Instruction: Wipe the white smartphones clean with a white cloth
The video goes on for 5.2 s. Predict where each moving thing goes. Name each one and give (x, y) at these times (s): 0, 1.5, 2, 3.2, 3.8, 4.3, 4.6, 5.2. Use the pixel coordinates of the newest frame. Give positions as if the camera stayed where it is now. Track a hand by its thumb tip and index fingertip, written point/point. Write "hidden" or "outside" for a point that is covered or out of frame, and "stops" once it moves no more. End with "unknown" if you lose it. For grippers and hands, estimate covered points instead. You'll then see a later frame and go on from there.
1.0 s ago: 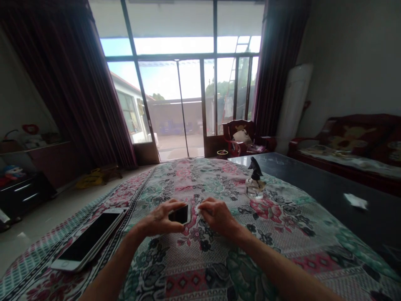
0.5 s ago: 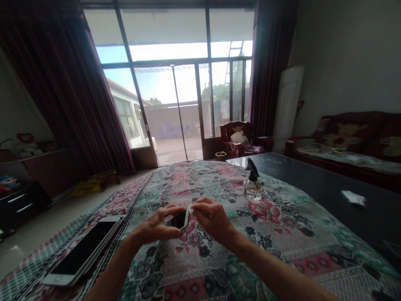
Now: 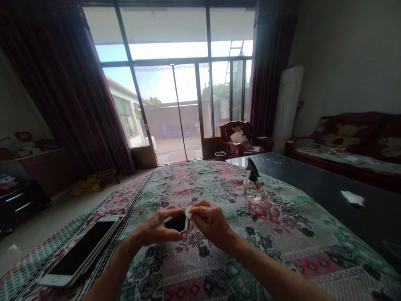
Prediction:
small white smartphone: (177, 222) (175, 220) (173, 220) hidden (179, 237) (181, 229) (176, 226) (176, 227)
white cloth: (189, 213) (187, 213) (180, 219) (193, 220) (199, 213) (203, 209) (202, 209) (185, 230)
right hand: (193, 215)/(187, 214) (193, 215)/(185, 215) (187, 221)/(179, 221) (198, 219)/(192, 222) (201, 212)/(196, 215) (206, 208)/(202, 211) (205, 209)/(201, 212) (190, 228)/(186, 232)

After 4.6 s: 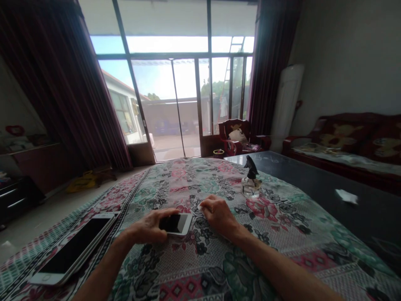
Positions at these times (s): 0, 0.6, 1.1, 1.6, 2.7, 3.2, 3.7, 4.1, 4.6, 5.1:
small white smartphone: (174, 223) (173, 224) (176, 220) (177, 219) (179, 222) (185, 218) (184, 219) (187, 218) (193, 221) (197, 227)
white cloth: (200, 207) (182, 227) (194, 215) (194, 218) (195, 211) (186, 220) (186, 206) (192, 232) (209, 210) (216, 216)
left hand: (163, 236)/(182, 214) (165, 235)/(180, 213) (172, 231)/(180, 213) (176, 230)/(180, 217) (172, 247)/(173, 236) (183, 238)/(182, 229) (183, 237)/(185, 227) (183, 238)/(185, 227) (180, 232)/(187, 224) (188, 240)/(205, 213)
right hand: (203, 207)/(199, 209) (188, 225)/(183, 229) (197, 211)/(194, 215) (198, 217)/(194, 220) (198, 209)/(196, 212) (190, 218)/(186, 221) (187, 205)/(185, 210) (199, 230)/(193, 236) (211, 208)/(208, 212) (214, 209)/(209, 212)

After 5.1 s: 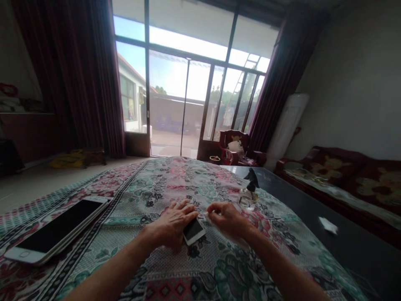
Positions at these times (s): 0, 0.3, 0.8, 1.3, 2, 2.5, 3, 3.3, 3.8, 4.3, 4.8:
small white smartphone: (191, 228) (187, 231) (185, 228) (182, 221) (177, 219) (200, 210) (220, 205) (223, 204) (230, 203) (229, 204) (218, 205)
white cloth: (213, 221) (216, 238) (223, 264) (197, 282) (185, 276) stops
left hand: (180, 240)/(201, 216) (176, 242)/(194, 220) (177, 245)/(187, 220) (178, 235)/(178, 217) (171, 211)/(172, 220) (191, 205)/(194, 213) (208, 207)/(213, 204) (212, 214)/(218, 203) (214, 219)/(224, 207) (214, 220)/(222, 215) (207, 207)/(211, 196)
right hand: (211, 213)/(205, 215) (203, 217)/(196, 220) (207, 229)/(203, 232) (194, 250)/(194, 251) (189, 226)/(188, 215) (208, 210)/(207, 206) (215, 215)/(223, 200) (218, 213)/(224, 200) (219, 211)/(227, 199) (220, 211)/(225, 199) (215, 211)/(216, 199)

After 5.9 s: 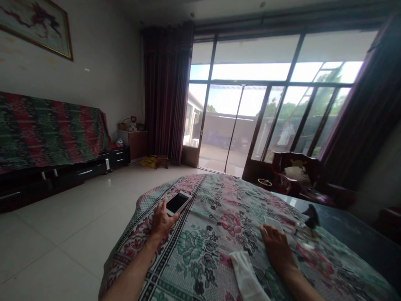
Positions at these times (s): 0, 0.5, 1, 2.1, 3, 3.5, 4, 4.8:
large white smartphone: (177, 203) (177, 203) (177, 204) (178, 202) (230, 226) (232, 230) stops
white cloth: (247, 277) (247, 277) (247, 277) (247, 277) (247, 277) (247, 277) (247, 277) (234, 232)
left hand: (176, 212)/(168, 199) (176, 212)/(168, 199) (176, 212)/(168, 198) (176, 211)/(172, 196) (227, 237)/(222, 216) (230, 247)/(227, 220) (226, 245)/(230, 221) (225, 243)/(228, 229)
right hand: (271, 237)/(260, 228) (213, 209)/(206, 203) (192, 206)/(190, 194) (195, 205)/(192, 195) (252, 229)/(246, 219) (252, 231)/(246, 221) (245, 239)/(248, 246) (236, 233)/(231, 233)

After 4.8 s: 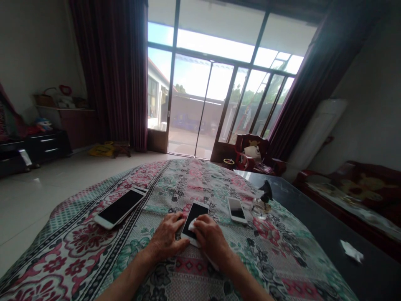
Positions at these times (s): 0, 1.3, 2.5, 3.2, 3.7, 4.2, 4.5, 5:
white cloth: (195, 226) (193, 214) (185, 221) (190, 206) (182, 233) (201, 203) (201, 204) (200, 232)
right hand: (197, 226)/(191, 226) (195, 215)/(191, 218) (190, 223)/(185, 226) (193, 207)/(190, 210) (187, 235)/(182, 237) (202, 203)/(199, 205) (205, 205)/(201, 205) (205, 236)/(198, 237)

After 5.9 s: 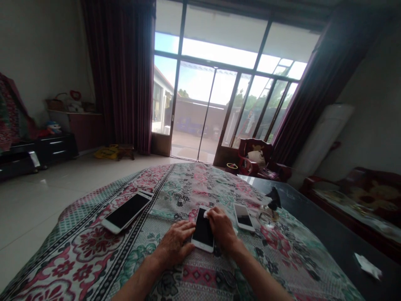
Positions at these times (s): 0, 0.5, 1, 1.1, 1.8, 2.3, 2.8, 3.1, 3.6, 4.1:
white cloth: (207, 214) (205, 236) (203, 206) (201, 206) (198, 207) (209, 207) (213, 210) (214, 212) (214, 212) (201, 215)
left hand: (193, 247)/(201, 230) (193, 246)/(200, 230) (194, 247)/(202, 230) (194, 247)/(202, 231) (194, 246)/(201, 233) (195, 246)/(202, 230) (188, 237)/(195, 225) (184, 230)/(188, 219) (185, 238)/(191, 218) (187, 235)/(184, 218)
right hand: (210, 215)/(206, 217) (209, 241)/(203, 243) (205, 205)/(202, 209) (203, 204)/(200, 208) (199, 206)/(195, 208) (211, 208)/(207, 208) (217, 212)/(212, 211) (217, 213)/(214, 213) (215, 212)/(212, 212) (201, 216)/(197, 217)

